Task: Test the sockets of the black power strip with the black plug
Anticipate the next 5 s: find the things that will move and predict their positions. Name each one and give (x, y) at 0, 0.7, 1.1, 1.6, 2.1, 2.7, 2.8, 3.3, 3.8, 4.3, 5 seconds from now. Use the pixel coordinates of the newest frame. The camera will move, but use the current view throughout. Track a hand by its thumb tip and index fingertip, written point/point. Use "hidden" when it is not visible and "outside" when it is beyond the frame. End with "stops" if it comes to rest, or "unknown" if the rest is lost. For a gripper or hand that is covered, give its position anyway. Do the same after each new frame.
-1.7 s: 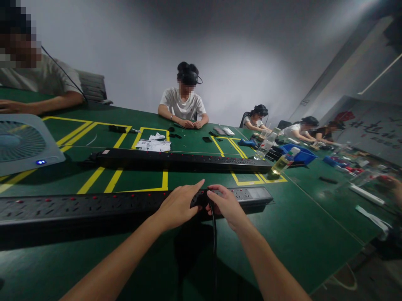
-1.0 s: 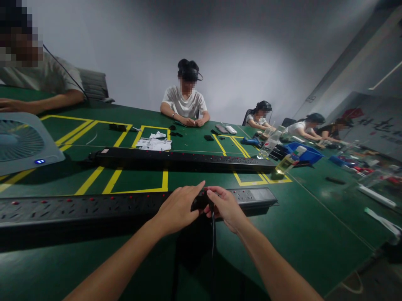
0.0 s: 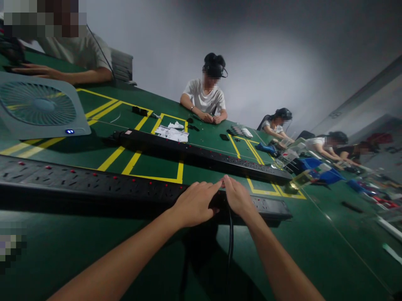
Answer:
black plug with cord: (222, 195) (223, 197) (228, 201) (229, 201) (237, 195) (269, 232) (281, 237) (304, 253) (310, 257) (308, 252) (294, 243)
long black power strip: (144, 196) (151, 196) (156, 196) (160, 197) (162, 197) (166, 200) (167, 201) (171, 203) (174, 203) (177, 203) (172, 203)
left hand: (219, 209)/(225, 181) (219, 208)/(223, 182) (219, 208)/(225, 198) (220, 208)/(225, 198) (220, 211)/(223, 201) (227, 214)/(227, 193) (228, 215)/(227, 193) (240, 217)/(225, 192) (237, 217)/(223, 193) (237, 217)/(222, 194) (234, 219)/(222, 196)
right hand: (227, 176)/(221, 183) (229, 177)/(226, 186) (236, 207)/(228, 217) (234, 205)/(224, 214) (243, 204)/(230, 212) (276, 246)/(257, 254) (290, 255)/(271, 260) (312, 266)/(293, 273) (318, 271)/(300, 276) (317, 267)/(299, 274) (302, 254)/(286, 266)

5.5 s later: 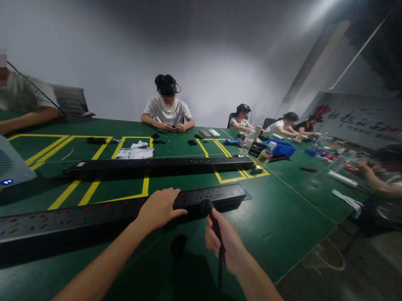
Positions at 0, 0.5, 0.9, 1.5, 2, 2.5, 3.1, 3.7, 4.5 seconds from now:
black plug with cord: (207, 207) (208, 196) (206, 198) (196, 194) (187, 194) (185, 195) (183, 197) (184, 197) (186, 195)
long black power strip: (122, 214) (120, 212) (117, 213) (116, 214) (111, 214) (110, 215) (110, 215) (113, 214) (115, 213)
right hand: (215, 206)/(210, 222) (213, 200)/(219, 221) (212, 202)/(220, 224) (204, 194)/(197, 209) (195, 193)/(187, 203) (193, 191)/(185, 207) (189, 193)/(182, 210) (192, 187)/(194, 201) (185, 178)/(187, 189)

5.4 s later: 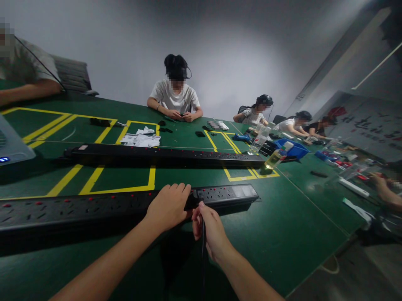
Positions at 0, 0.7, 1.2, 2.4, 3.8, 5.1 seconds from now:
black plug with cord: (197, 200) (200, 196) (200, 196) (204, 189) (227, 189) (222, 189)
long black power strip: (126, 207) (126, 207) (126, 208) (126, 209) (131, 208) (113, 207)
left hand: (191, 206)/(190, 188) (191, 205)/(190, 188) (192, 207)/(193, 191) (192, 208)/(194, 192) (200, 210)/(198, 186) (171, 216)/(178, 191)
right hand: (203, 201)/(194, 218) (205, 197)/(196, 208) (204, 197)/(196, 209) (206, 197)/(200, 212) (229, 199)/(220, 206) (223, 196)/(217, 204)

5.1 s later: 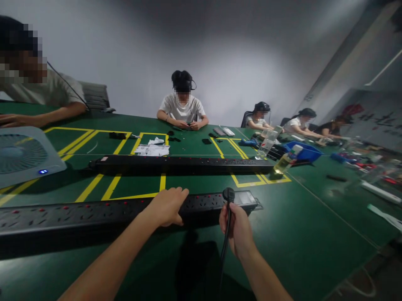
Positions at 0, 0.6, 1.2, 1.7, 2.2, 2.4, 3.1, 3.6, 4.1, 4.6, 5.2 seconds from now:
black plug with cord: (229, 194) (223, 195) (220, 196) (210, 201) (214, 201) (210, 202) (210, 201) (203, 202) (201, 201) (202, 201) (197, 202)
long black power strip: (129, 212) (132, 214) (133, 213) (128, 215) (127, 216) (126, 216) (126, 216) (124, 215) (121, 215) (120, 215) (115, 216)
left hand: (181, 222)/(186, 197) (203, 216)/(195, 199) (197, 218)/(192, 199) (185, 220)/(187, 197) (188, 218)/(191, 193) (190, 198)/(188, 194) (189, 186)/(180, 192) (184, 221)/(188, 195) (184, 220)/(188, 196) (184, 220)/(187, 198) (182, 218)/(186, 199)
right hand: (230, 202)/(224, 209) (225, 202)/(219, 210) (223, 203)/(218, 214) (220, 206)/(220, 222) (225, 210)/(228, 226) (220, 209)/(221, 223) (218, 208)/(216, 220) (209, 205)/(201, 215) (208, 204)/(200, 214) (208, 205)/(200, 213) (203, 203)/(195, 211)

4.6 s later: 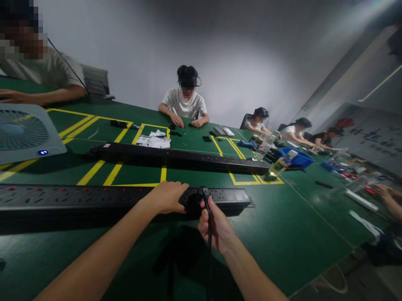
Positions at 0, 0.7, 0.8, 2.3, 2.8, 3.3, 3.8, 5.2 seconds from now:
right hand: (209, 197)/(201, 204) (205, 194)/(197, 202) (205, 194)/(198, 204) (203, 177)/(203, 185) (200, 177)/(199, 188) (207, 195)/(206, 208) (205, 201)/(197, 211) (205, 198)/(199, 210)

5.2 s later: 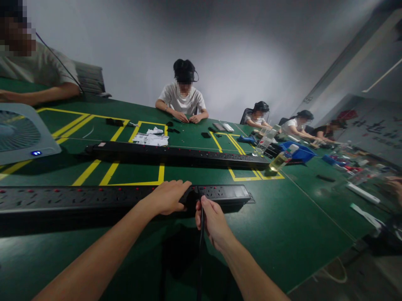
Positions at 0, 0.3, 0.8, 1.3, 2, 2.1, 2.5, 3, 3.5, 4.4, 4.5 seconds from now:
black plug with cord: (200, 193) (199, 194) (201, 193) (198, 194) (210, 183) (214, 184) (221, 186) (221, 186) (216, 187) stops
long black power strip: (126, 200) (128, 199) (127, 199) (125, 200) (126, 200) (126, 200) (132, 199) (134, 199) (130, 198) stops
left hand: (186, 206)/(193, 186) (185, 205)/(192, 185) (185, 207)/(193, 184) (185, 208)/(195, 187) (186, 207)/(197, 188) (186, 207)/(197, 187) (202, 207)/(204, 184) (200, 206)/(204, 184) (191, 206)/(197, 183) stops
right hand: (203, 195)/(197, 208) (201, 198)/(196, 209) (203, 195)/(197, 207) (200, 200)/(195, 211) (214, 193)/(206, 202) (218, 193)/(211, 202) (223, 192)/(215, 203) (224, 191)/(217, 203) (220, 190)/(214, 203) (222, 192)/(217, 205) (222, 192)/(218, 205)

